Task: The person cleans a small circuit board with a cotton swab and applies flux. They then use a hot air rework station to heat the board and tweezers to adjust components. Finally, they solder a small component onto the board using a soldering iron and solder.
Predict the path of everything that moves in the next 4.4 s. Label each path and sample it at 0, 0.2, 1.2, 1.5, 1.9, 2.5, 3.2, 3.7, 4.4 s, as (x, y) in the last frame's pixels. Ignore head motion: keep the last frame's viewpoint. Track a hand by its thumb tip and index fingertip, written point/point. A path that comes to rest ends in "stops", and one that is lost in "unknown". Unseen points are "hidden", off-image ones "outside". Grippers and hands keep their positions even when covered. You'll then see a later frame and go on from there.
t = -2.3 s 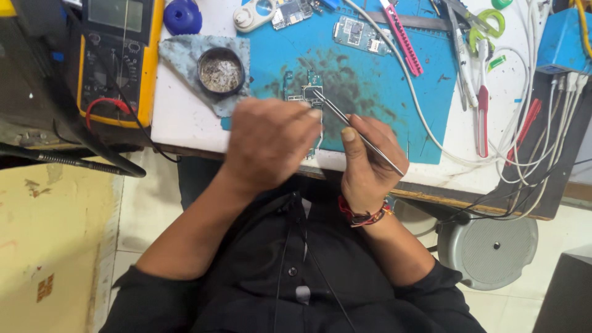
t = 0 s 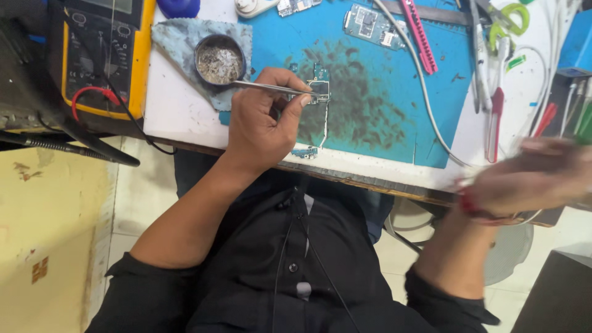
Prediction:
green soldering iron: hidden (438, 144) (376, 144) (378, 143) (382, 139) (379, 136) (379, 137) (386, 136) (426, 150)

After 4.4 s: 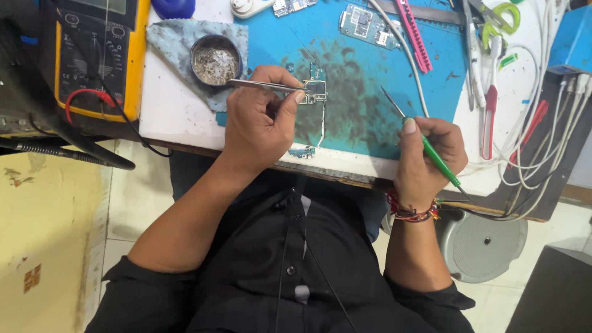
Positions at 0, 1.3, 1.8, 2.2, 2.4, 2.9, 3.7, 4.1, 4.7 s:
metal tweezers: (271, 86) (208, 87) (214, 78) (233, 80) (247, 82) (263, 85) stops
green soldering iron: (426, 145) (319, 86) (326, 78) (354, 105) (372, 106) (366, 143) stops
small cut-out circuit board: (315, 90) (299, 92) (306, 88) (310, 91) stops
left hand: (299, 90)/(294, 86) (246, 84)/(228, 78) (256, 77)/(240, 69) (276, 79)/(266, 72) (285, 81)/(278, 83) (293, 88)/(287, 88) stops
right hand: (411, 123)/(418, 123) (305, 102)/(299, 74) (296, 100)/(310, 63) (331, 94)/(346, 57) (364, 106)/(374, 79) (351, 130)/(358, 128) stops

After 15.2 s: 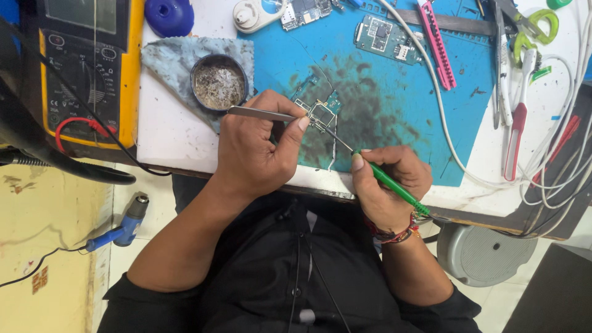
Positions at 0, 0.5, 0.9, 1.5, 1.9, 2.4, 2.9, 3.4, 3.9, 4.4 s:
metal tweezers: hidden (268, 114) (269, 114) (268, 114) (268, 114) (268, 112) (259, 110) (248, 109) (256, 104) (257, 103)
green soldering iron: (377, 171) (379, 171) (378, 171) (377, 171) (377, 171) (382, 170) (384, 171) (444, 187) outside hidden
right hand: (359, 157)/(369, 155) (359, 157)/(370, 156) (358, 156)/(368, 155) (359, 156)/(368, 155) (359, 155)/(367, 155) (363, 156)/(371, 154) (368, 156)/(375, 154) (427, 160)/(438, 161) outside outside

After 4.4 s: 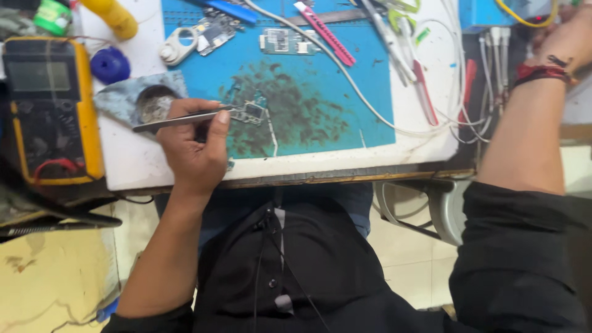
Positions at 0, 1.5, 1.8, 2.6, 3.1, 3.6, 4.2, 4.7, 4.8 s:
metal tweezers: (183, 119) (286, 191) (342, 135) (322, 100) stops
left hand: (223, 112)/(214, 110) (300, 194)/(279, 157) (249, 169)/(215, 134) (268, 178)/(254, 161) (239, 146)/(224, 128) (241, 145)/(224, 123) (240, 137)/(229, 109) (241, 133)/(233, 115) (242, 134)/(233, 116)
right hand: (574, 2)/(557, 8) (288, 165)/(285, 142) (318, 126)/(325, 105) (294, 100)/(302, 89) stops

